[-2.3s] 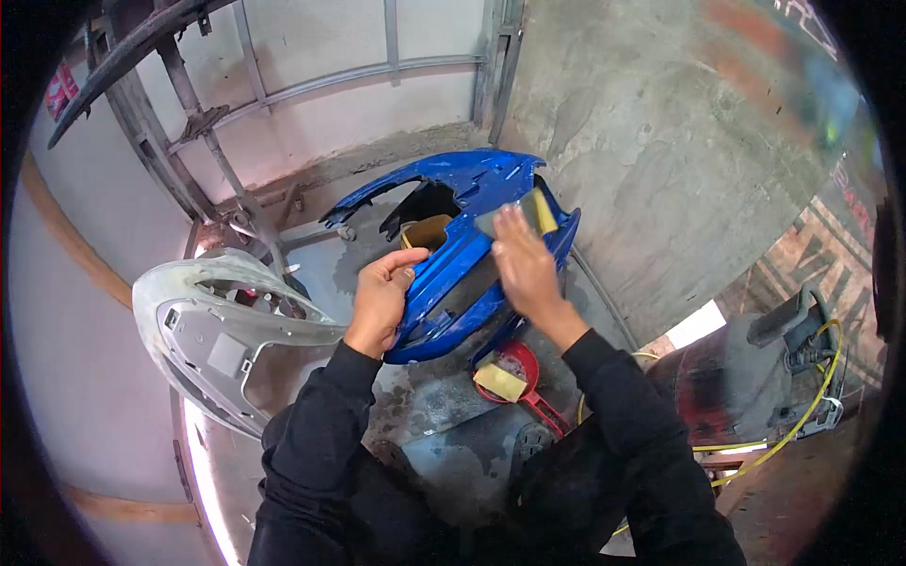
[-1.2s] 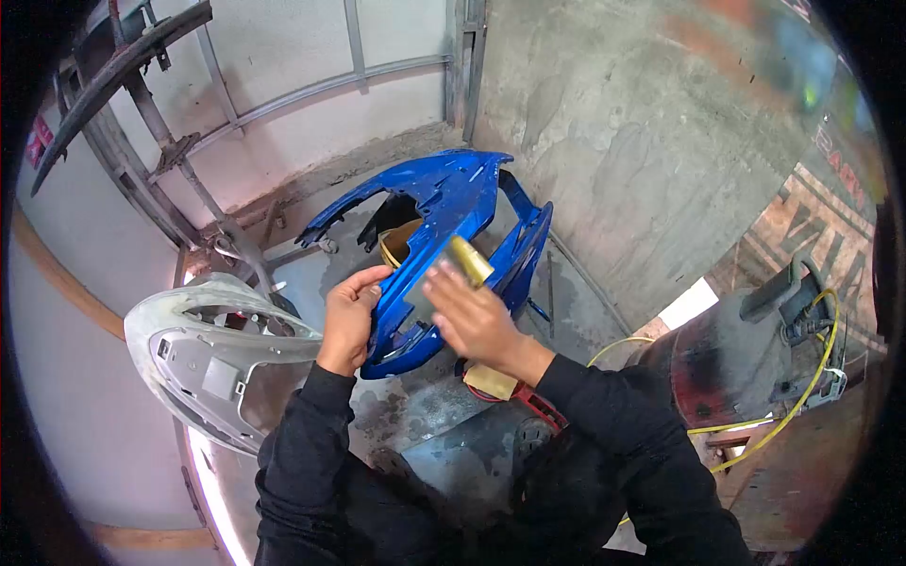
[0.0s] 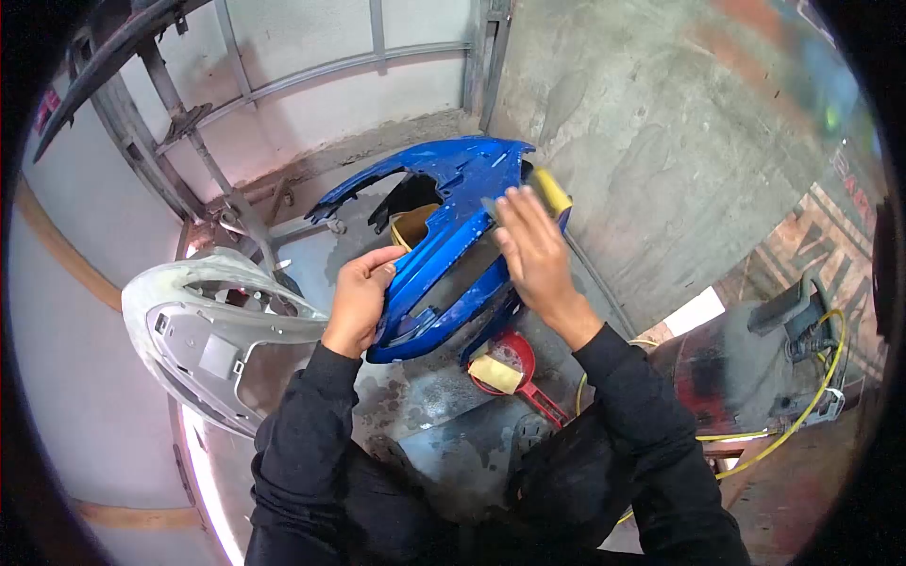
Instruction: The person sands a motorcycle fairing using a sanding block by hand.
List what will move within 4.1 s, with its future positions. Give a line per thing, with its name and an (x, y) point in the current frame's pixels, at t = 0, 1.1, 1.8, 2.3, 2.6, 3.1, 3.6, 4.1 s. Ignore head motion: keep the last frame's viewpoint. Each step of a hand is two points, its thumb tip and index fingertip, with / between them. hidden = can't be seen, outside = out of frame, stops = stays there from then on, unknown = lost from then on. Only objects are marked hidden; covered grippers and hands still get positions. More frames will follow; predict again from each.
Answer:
yellow sanding block with gray sandpaper: (529, 200) (502, 219) (510, 203) (496, 220) (504, 218) (463, 261) (483, 223) (499, 216)
left hand: (393, 264)/(406, 252) (399, 264)/(412, 254) (414, 286)/(421, 249) (413, 304)/(422, 245) (410, 297)/(420, 239) (406, 294)/(410, 234) (397, 285)/(403, 236) (391, 284)/(393, 237)
right hand: (498, 235)/(502, 201) (487, 256)/(478, 229) (488, 239)/(483, 209) (472, 262)/(465, 231) (483, 252)/(473, 224) (447, 307)/(431, 280) (454, 266)/(445, 238) (473, 249)/(468, 217)

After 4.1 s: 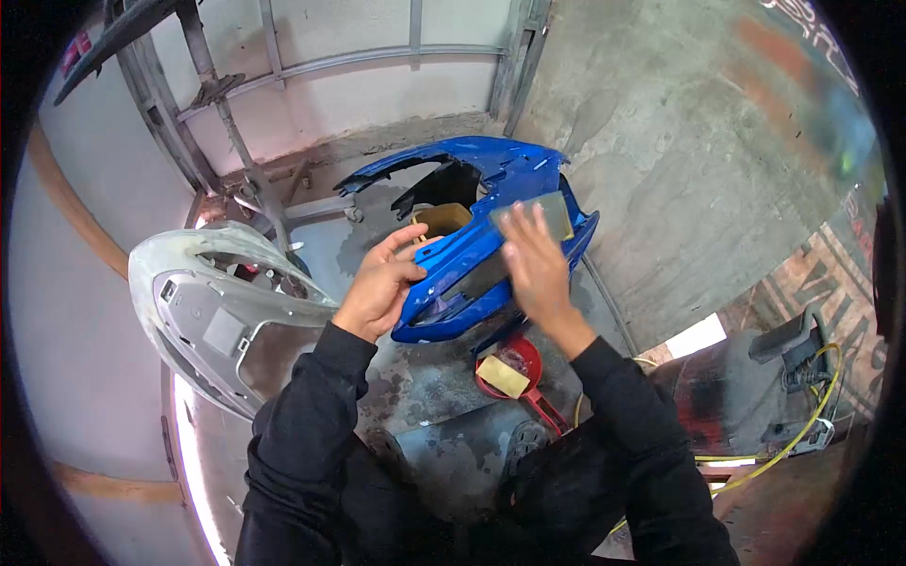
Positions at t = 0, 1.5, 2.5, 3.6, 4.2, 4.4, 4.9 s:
yellow sanding block with gray sandpaper: (534, 221) (545, 212) (538, 217) (531, 233) (524, 240) (488, 259) (551, 205)
left hand: (421, 274)/(426, 229) (424, 273)/(435, 230) (430, 273)/(440, 230) (424, 270)/(437, 236) (427, 262)/(443, 235) (430, 259)/(445, 234) (427, 265)/(445, 242)
right hand: (505, 250)/(504, 218) (522, 242)/(515, 215) (511, 254)/(507, 221) (498, 272)/(495, 239) (499, 277)/(491, 245) (466, 307)/(450, 275) (526, 233)/(523, 204)

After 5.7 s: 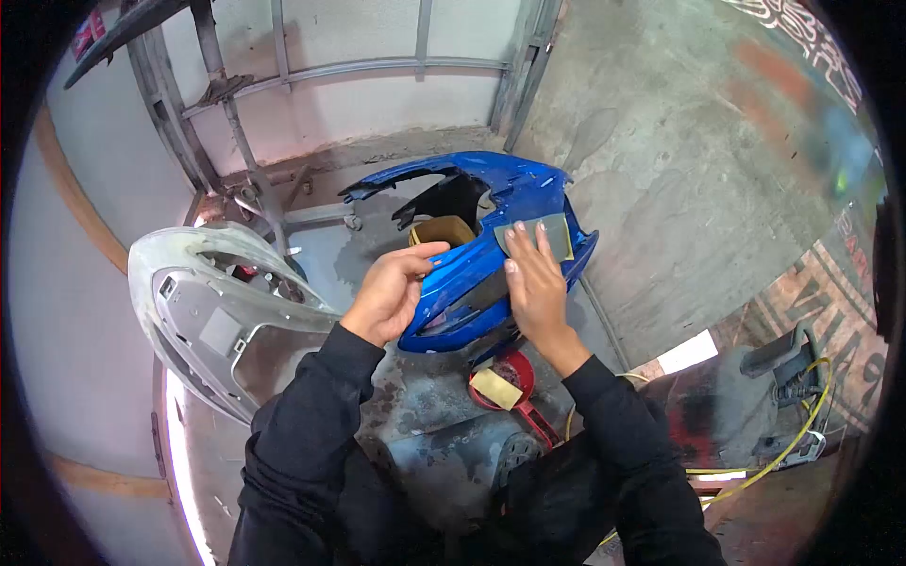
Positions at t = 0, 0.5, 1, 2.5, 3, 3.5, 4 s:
blue motorcycle fairing: (495, 221) (502, 218) (518, 218) stops
yellow sanding block with gray sandpaper: (534, 239) (485, 273) (489, 276) (487, 278) (486, 280) (482, 285) (476, 289)
left hand: (428, 262)/(449, 247) (400, 221)/(445, 222) (389, 210)/(451, 209) (330, 213)/(454, 204) stops
right hand: (502, 265)/(504, 235) (459, 320)/(448, 286) (463, 321)/(457, 285) (456, 330)/(440, 296) (457, 327)/(446, 295) (460, 330)/(445, 299) (450, 340)/(432, 307)

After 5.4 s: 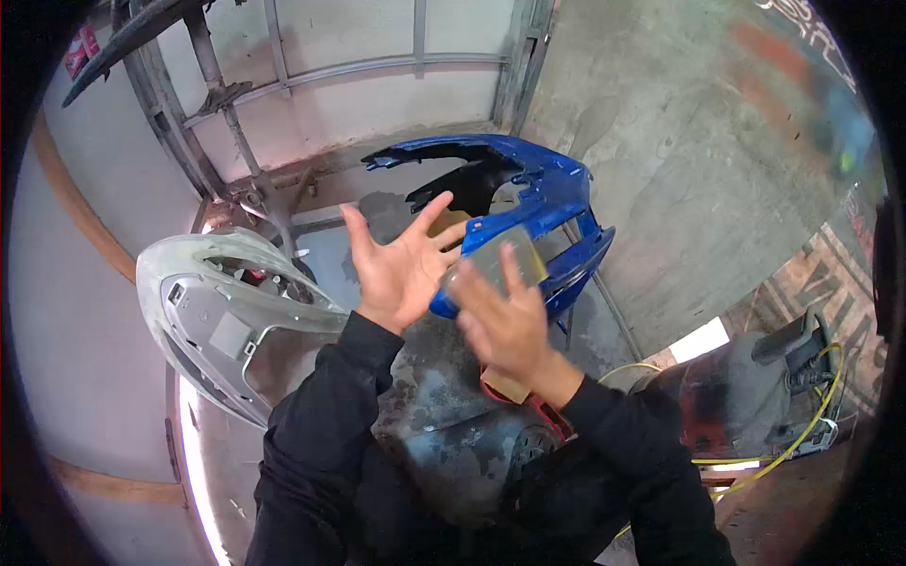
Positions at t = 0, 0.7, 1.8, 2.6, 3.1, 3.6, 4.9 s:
blue motorcycle fairing: (528, 209) (529, 206) (525, 213) (522, 215) (512, 226) (505, 203) (423, 229)
yellow sanding block with gray sandpaper: (497, 266) (527, 250) (582, 225) (511, 273) (569, 239) (555, 223) (538, 191)
left hand: (333, 204)/(457, 196) (337, 210)/(456, 201) (348, 210)/(447, 208) (361, 212)/(449, 216) (465, 259)/(474, 258) (484, 279)/(461, 260) (449, 242)/(424, 219)
right hand: (469, 313)/(460, 277) (492, 287)/(490, 250) (550, 235)/(553, 207) (485, 314)/(478, 277) (545, 249)/(553, 221) (535, 198)/(542, 185) (547, 227)/(512, 193)

